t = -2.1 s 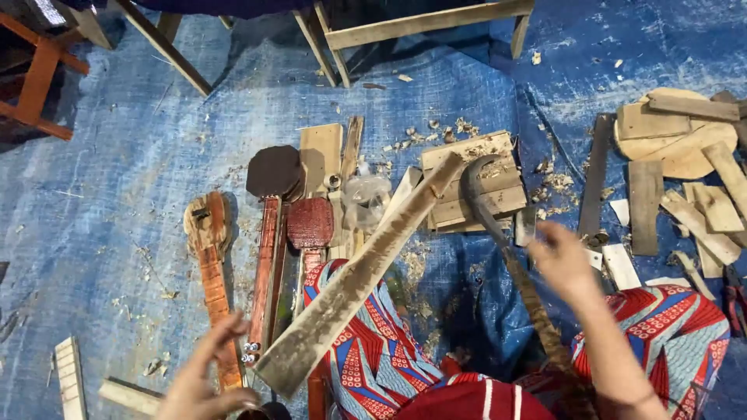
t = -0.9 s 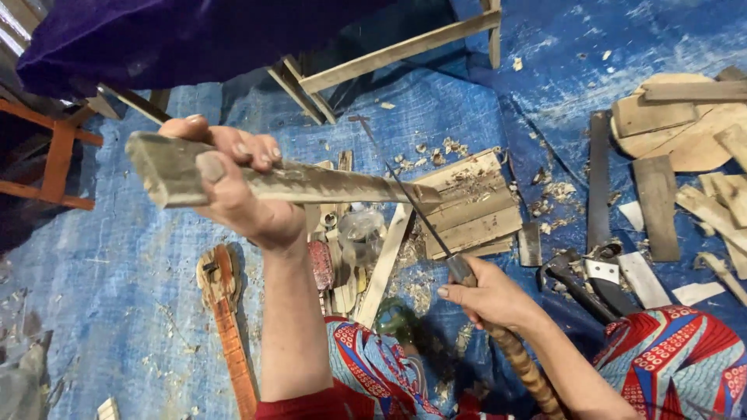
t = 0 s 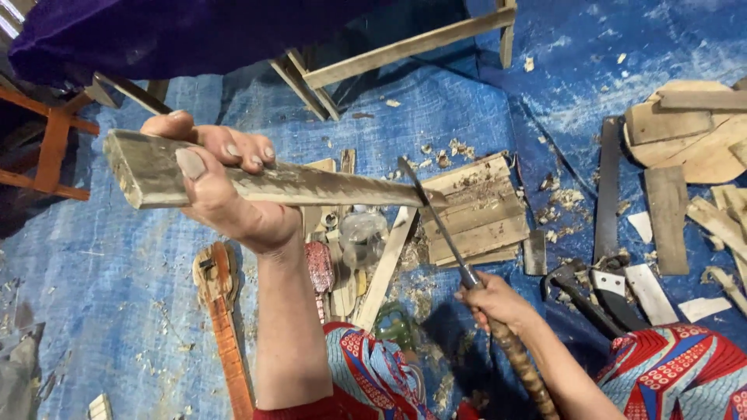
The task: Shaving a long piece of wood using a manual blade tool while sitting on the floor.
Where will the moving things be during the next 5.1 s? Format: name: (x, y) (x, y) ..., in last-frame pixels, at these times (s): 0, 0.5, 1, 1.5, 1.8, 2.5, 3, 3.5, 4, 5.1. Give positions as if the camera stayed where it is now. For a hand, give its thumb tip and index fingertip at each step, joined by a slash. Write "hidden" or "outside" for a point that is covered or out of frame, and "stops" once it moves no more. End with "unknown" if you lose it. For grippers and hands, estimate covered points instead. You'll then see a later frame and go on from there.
long tapered wooden plank: (296, 186) (296, 178) (296, 179) (291, 175) (290, 175) (292, 171) (287, 173) (286, 174) (291, 173) (286, 167)
hooked machete with wooden handle: (468, 275) (456, 285) (478, 273) (472, 270) (465, 279) (464, 277) (467, 275) (468, 278) (465, 292) (469, 273)
left hand: (192, 153)/(174, 115) (209, 149)/(183, 112) (215, 139)/(188, 107) (199, 137)/(172, 105) (189, 132)/(162, 102) (184, 131)/(171, 98) (182, 134)/(164, 99) (198, 131)/(168, 102) (206, 128)/(177, 93) (211, 118)/(179, 92)
right hand: (460, 296)/(464, 290) (448, 313)/(454, 305) (466, 291)/(474, 290) (462, 291)/(468, 288) (457, 306)/(463, 300) (454, 302)/(463, 298) (458, 299)/(469, 295) (459, 303)/(470, 299) (455, 317)/(463, 312) (462, 298)/(468, 295)

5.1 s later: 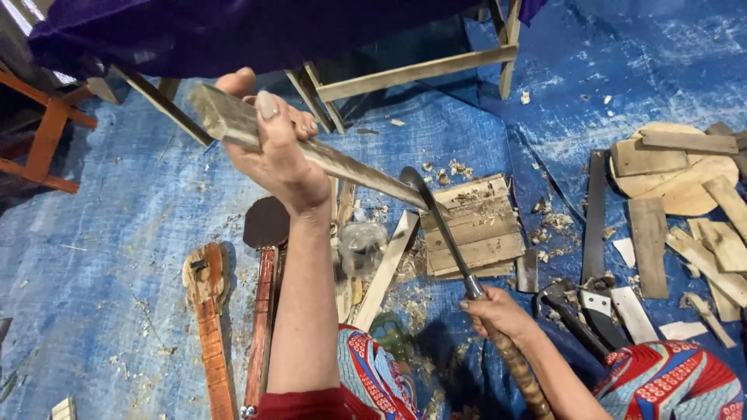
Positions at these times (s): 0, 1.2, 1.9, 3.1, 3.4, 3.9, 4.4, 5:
long tapered wooden plank: (324, 159) (326, 150) (327, 148) (320, 153) (322, 150) (319, 149) (321, 148) (344, 150)
left hand: (267, 103)/(242, 76) (276, 95)/(245, 61) (285, 99)/(231, 49) (264, 100)/(218, 55) (260, 103)/(216, 56) (261, 99)/(215, 56) (263, 96)/(216, 50) (286, 82)/(276, 77)

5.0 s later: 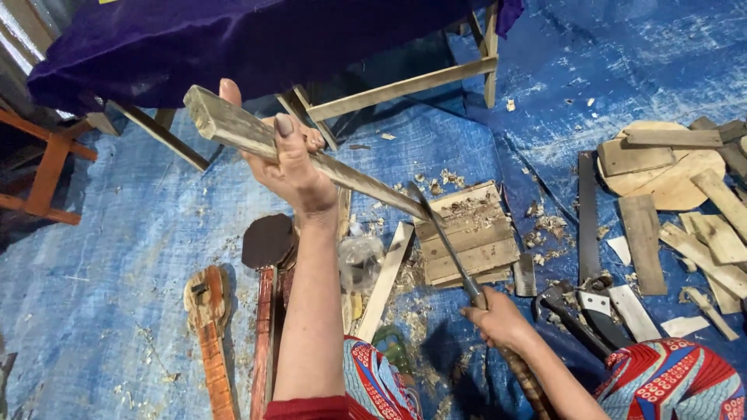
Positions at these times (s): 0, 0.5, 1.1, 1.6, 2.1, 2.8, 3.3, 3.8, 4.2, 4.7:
long tapered wooden plank: (327, 167) (324, 162) (318, 163) (319, 162) (316, 159) (310, 161) (314, 160) (312, 165) (315, 180) (327, 183)
hooked machete with wooden handle: (472, 288) (470, 291) (474, 289) (475, 288) (470, 293) (476, 294) (465, 296) (488, 278) (507, 270) (505, 288)
left hand: (269, 106)/(259, 102) (278, 111)/(224, 84) (269, 110)/(223, 89) (260, 101)/(266, 96) (258, 109)/(202, 86) (250, 109)/(196, 83) (260, 113)/(209, 83) (272, 116)/(205, 92) (276, 125)/(206, 93) (288, 124)/(223, 98)
right hand: (464, 311)/(473, 306) (463, 314)/(471, 315) (469, 312)/(474, 308) (469, 311)/(474, 310) (462, 321)/(469, 314) (468, 316)/(482, 316) (458, 325)/(468, 318) (478, 299)/(488, 299) (498, 285)/(505, 287) (492, 304)/(502, 304)

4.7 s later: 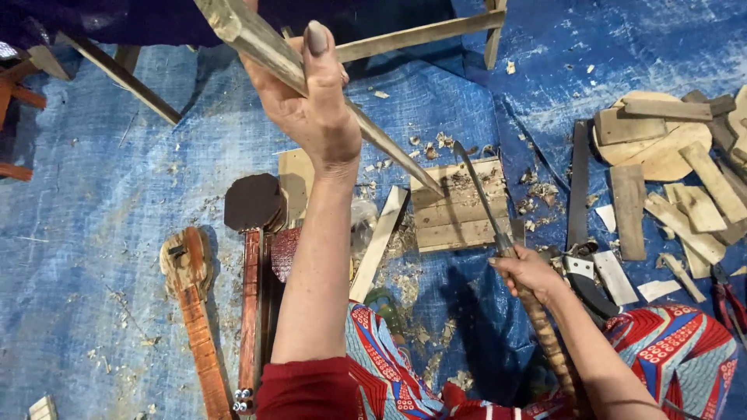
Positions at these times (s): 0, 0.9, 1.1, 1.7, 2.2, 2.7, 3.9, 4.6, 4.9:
long tapered wooden plank: (355, 120) (342, 110) (336, 108) (345, 104) (348, 105) (347, 104) (350, 109) (354, 114) (354, 106)
hooked machete with wooden handle: (505, 247) (473, 257) (483, 250) (481, 249) (467, 254) (462, 256) (459, 260) (467, 252) (475, 256)
left hand: (315, 46)/(241, 8) (265, 39)/(201, 3) (250, 44)/(191, 6) (278, 42)/(213, 3) (275, 44)/(217, 6) (282, 48)/(223, 9) (282, 56)/(223, 17) (284, 61)/(232, 24) (303, 49)/(231, 6)
right hand: (492, 262)/(501, 262) (465, 284)/(471, 277) (472, 274)/(472, 265) (474, 272)/(477, 267) (460, 285)/(464, 276) (453, 294)/(460, 284) (455, 289)/(460, 280) (458, 282)/(469, 278) (469, 289)/(478, 283)

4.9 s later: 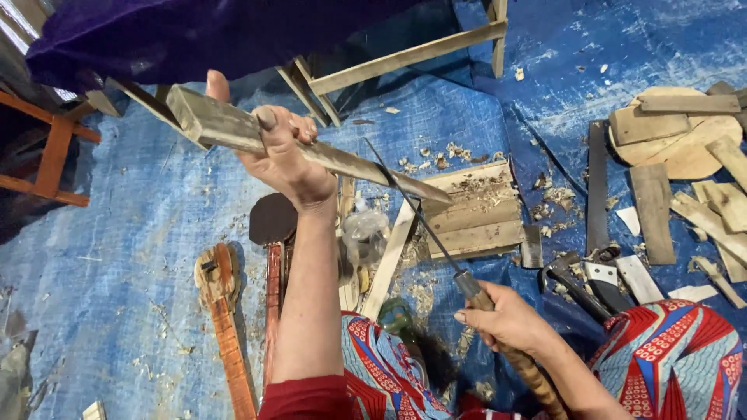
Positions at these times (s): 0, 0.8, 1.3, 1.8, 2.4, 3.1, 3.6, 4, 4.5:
left hand: (268, 115)/(208, 83) (267, 118)/(223, 88) (268, 120)/(224, 91) (264, 127)/(220, 98) (262, 125)/(219, 96) (264, 129)/(215, 98) (264, 127)/(213, 95) stops
right hand: (461, 318)/(470, 312) (454, 317)/(465, 310) (455, 314)/(468, 310) (455, 321)/(466, 317) (455, 324)/(468, 319) (455, 327)/(471, 324) (457, 335)/(465, 328) (457, 325)/(468, 323) (458, 313)/(472, 313)

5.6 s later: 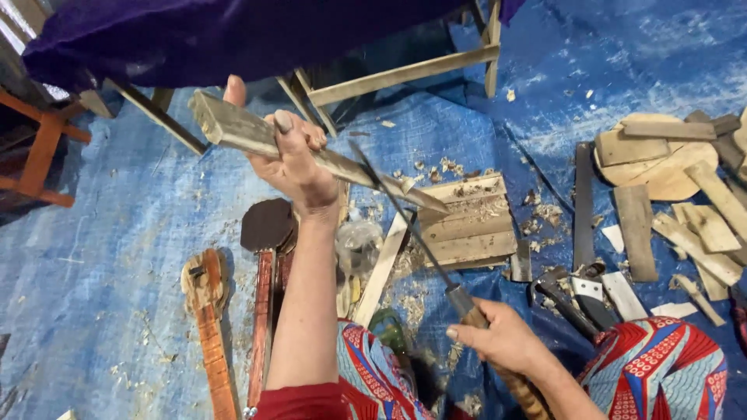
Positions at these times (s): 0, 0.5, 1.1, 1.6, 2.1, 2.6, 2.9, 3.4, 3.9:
hooked machete with wooden handle: (459, 299) (461, 288) (464, 289) (465, 289) (464, 290) (464, 289) (464, 285) (462, 299) (470, 296)
left hand: (279, 123)/(226, 89) (284, 121)/(234, 87) (287, 118)/(236, 84) (296, 116)/(242, 80) (291, 114)/(241, 80) (290, 119)/(239, 84) (288, 115)/(236, 79) (294, 112)/(242, 78) (298, 115)/(244, 76)
right hand: (450, 329)/(464, 330) (451, 319)/(470, 323) (454, 321)/(471, 326) (455, 320)/(471, 325) (455, 318)/(472, 325) (454, 322)/(474, 328) (457, 314)/(475, 321) (454, 329)/(479, 335) (461, 326)/(477, 331)

